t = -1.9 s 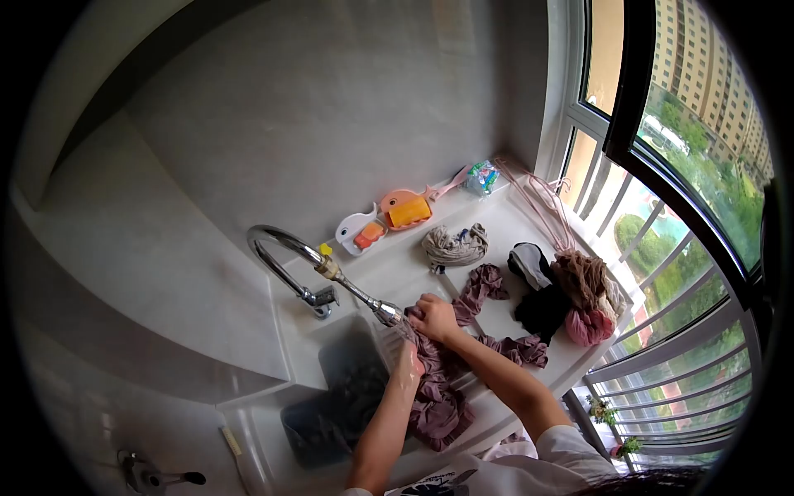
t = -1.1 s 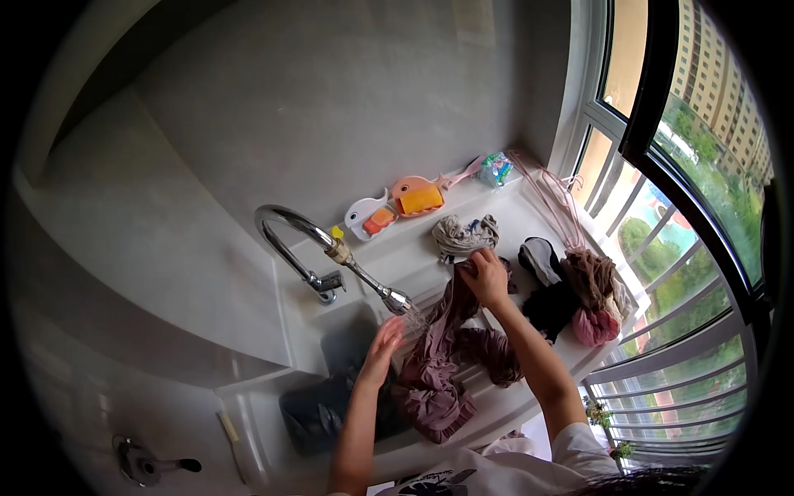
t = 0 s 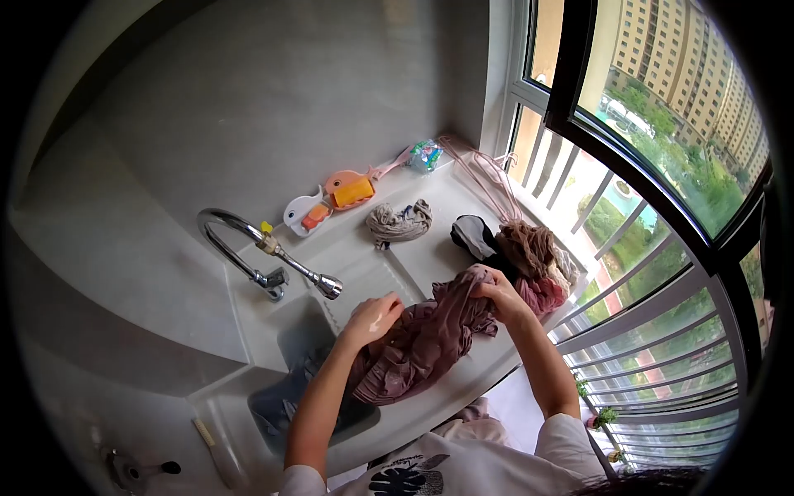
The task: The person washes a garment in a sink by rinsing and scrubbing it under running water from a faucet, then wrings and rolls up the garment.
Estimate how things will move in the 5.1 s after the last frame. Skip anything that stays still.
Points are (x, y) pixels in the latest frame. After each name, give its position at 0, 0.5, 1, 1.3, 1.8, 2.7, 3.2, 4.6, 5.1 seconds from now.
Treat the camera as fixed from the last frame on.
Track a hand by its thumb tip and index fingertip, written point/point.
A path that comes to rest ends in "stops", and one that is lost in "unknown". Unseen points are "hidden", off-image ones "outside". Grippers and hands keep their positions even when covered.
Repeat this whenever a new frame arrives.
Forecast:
mauve garment: (428, 340) (407, 336) (396, 341) (396, 337) (421, 346) (403, 348) (429, 339) (425, 339) (418, 351)
left hand: (402, 312)/(395, 307) (379, 316)/(379, 307) (412, 312)/(405, 296) (354, 294)/(351, 293) (378, 339)/(371, 332) (327, 322)/(327, 310) (346, 299)/(359, 290) (365, 313)/(361, 297) (354, 288)/(365, 289)
right hand: (472, 293)/(463, 278) (481, 312)/(475, 302) (454, 316)/(447, 308) (480, 315)/(472, 307) (448, 263)/(449, 249) (356, 290)/(357, 286) (330, 306)/(340, 304) (323, 328)/(332, 321) (347, 286)/(354, 286)

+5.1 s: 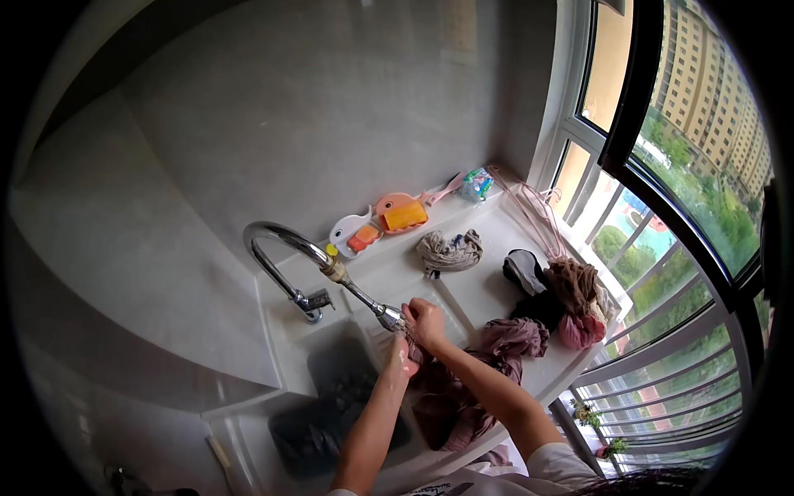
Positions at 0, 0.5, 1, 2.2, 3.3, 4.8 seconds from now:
mauve garment: (469, 384) (477, 371) (476, 374) (463, 387) (473, 375) (481, 368)
left hand: (406, 318)/(418, 319) (400, 319)/(410, 317) (397, 326)/(413, 322) (408, 323)/(424, 319) (382, 329)/(390, 331) (394, 325)/(409, 317)
right hand: (400, 316)/(407, 315) (384, 349)/(390, 342) (385, 349)/(391, 343) (411, 306)/(421, 312) (387, 350)/(394, 337) (390, 349)/(397, 338)

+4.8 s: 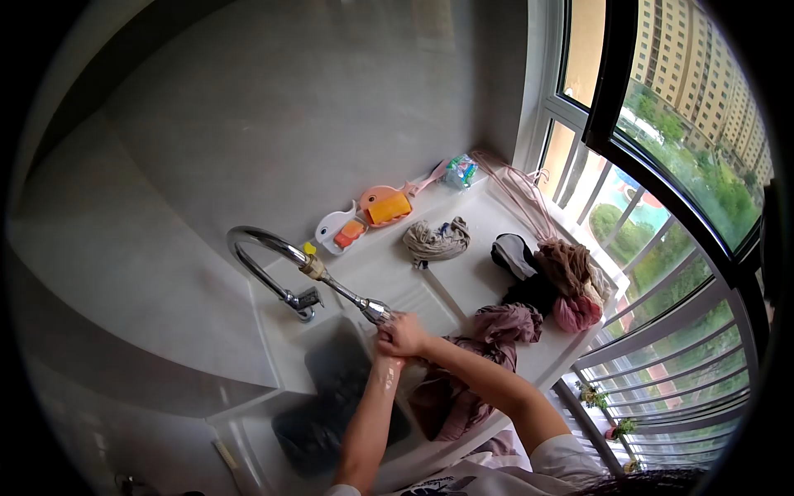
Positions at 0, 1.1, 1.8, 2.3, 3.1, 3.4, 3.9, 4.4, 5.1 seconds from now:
mauve garment: (474, 357) (473, 360) (455, 371) (458, 366) (450, 352) (444, 370) (446, 350) (446, 349) (442, 367)
left hand: (384, 319)/(399, 309) (375, 318)/(393, 312) (389, 316)/(405, 311) (387, 330)/(385, 312) (370, 327)/(399, 322) (383, 315)/(403, 307) (376, 323)/(390, 314) (386, 321)/(399, 318) (364, 323)/(389, 313)
right hand: (380, 342)/(386, 332) (387, 323)/(393, 318) (405, 295)/(412, 289) (414, 326)/(412, 314) (389, 358)/(385, 343) (392, 313)/(404, 305) (372, 344)/(382, 333) (372, 351)/(380, 339) (401, 328)/(402, 316)

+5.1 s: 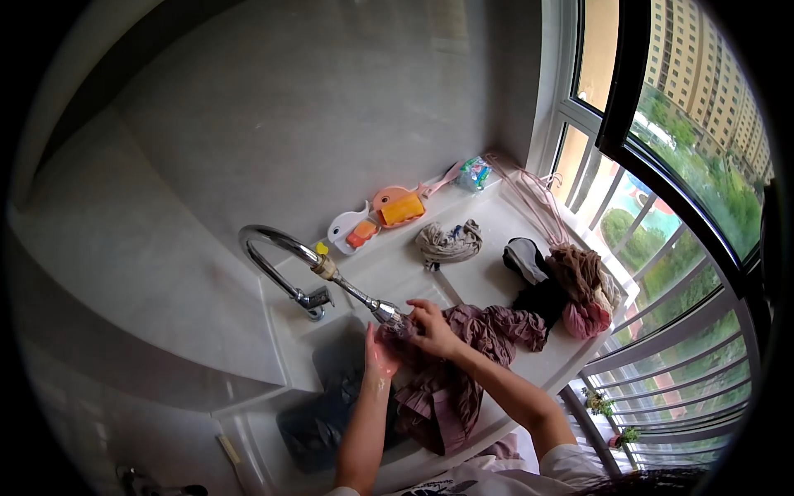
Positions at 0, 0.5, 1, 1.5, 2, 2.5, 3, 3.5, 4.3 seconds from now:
left hand: (374, 324)/(399, 315) (396, 313)/(412, 305) (379, 323)/(409, 315) (382, 340)/(387, 327) (395, 311)/(415, 309) (395, 317)/(413, 315) (394, 320)/(397, 314) (435, 354)/(436, 340) (416, 366)/(415, 354)
right hand: (411, 330)/(413, 318) (383, 364)/(386, 352) (394, 315)/(400, 312) (437, 337)/(435, 320) (398, 330)/(408, 306) (392, 310)/(399, 295) (435, 286)/(432, 265) (441, 272)/(438, 268) (400, 319)/(405, 312)

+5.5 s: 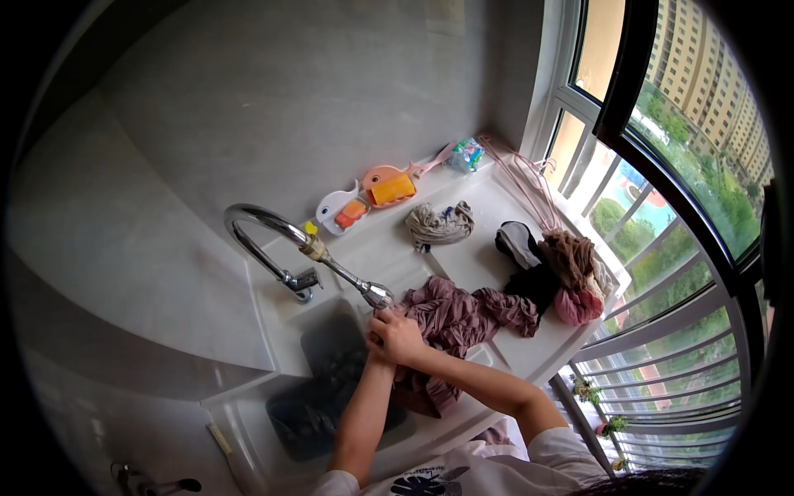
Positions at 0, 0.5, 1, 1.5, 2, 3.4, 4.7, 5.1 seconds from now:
mauve garment: (447, 329) (444, 332) (448, 329) (435, 342) (439, 340) (457, 321) (466, 322) (465, 313)
left hand: (384, 311)/(390, 297) (380, 309)/(397, 297) (386, 305)/(402, 298) (395, 318)/(410, 312) (435, 378)/(403, 343) (383, 330)/(380, 325) (416, 342)/(388, 323) (416, 340)/(379, 322)
right hand: (370, 340)/(376, 328) (379, 307)/(386, 299) (382, 301)/(394, 301) (409, 273)/(416, 270) (447, 324)/(435, 275) (419, 316)/(426, 286) (398, 345)/(398, 325) (393, 281)/(398, 271)

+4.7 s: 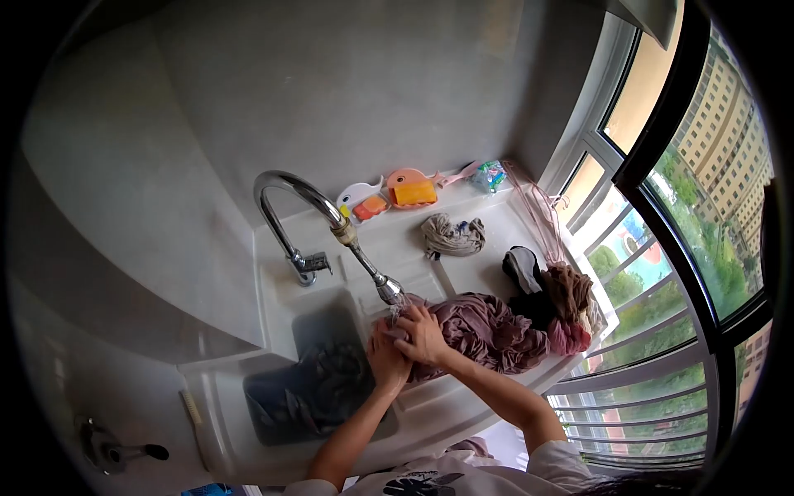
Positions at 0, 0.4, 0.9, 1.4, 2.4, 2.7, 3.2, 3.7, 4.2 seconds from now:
mauve garment: (465, 332) (465, 325) (472, 324) (467, 309) (467, 319) (470, 323) (467, 321) (451, 330) (445, 341)
left hand: (412, 345)/(388, 320) (413, 342)/(381, 318) (395, 308)/(392, 303) (393, 285)/(381, 277) (392, 289)/(388, 286) (392, 297)/(389, 304) (385, 288)/(384, 291) (404, 333)/(395, 327) (395, 337)/(387, 324)
right hand: (397, 343)/(400, 324) (400, 281)/(407, 272) (400, 316)/(405, 297) (399, 299)/(398, 281) (400, 296)/(406, 291) (401, 301)/(406, 304) (398, 291)/(407, 293) (449, 312)/(455, 286) (466, 322)/(464, 289)

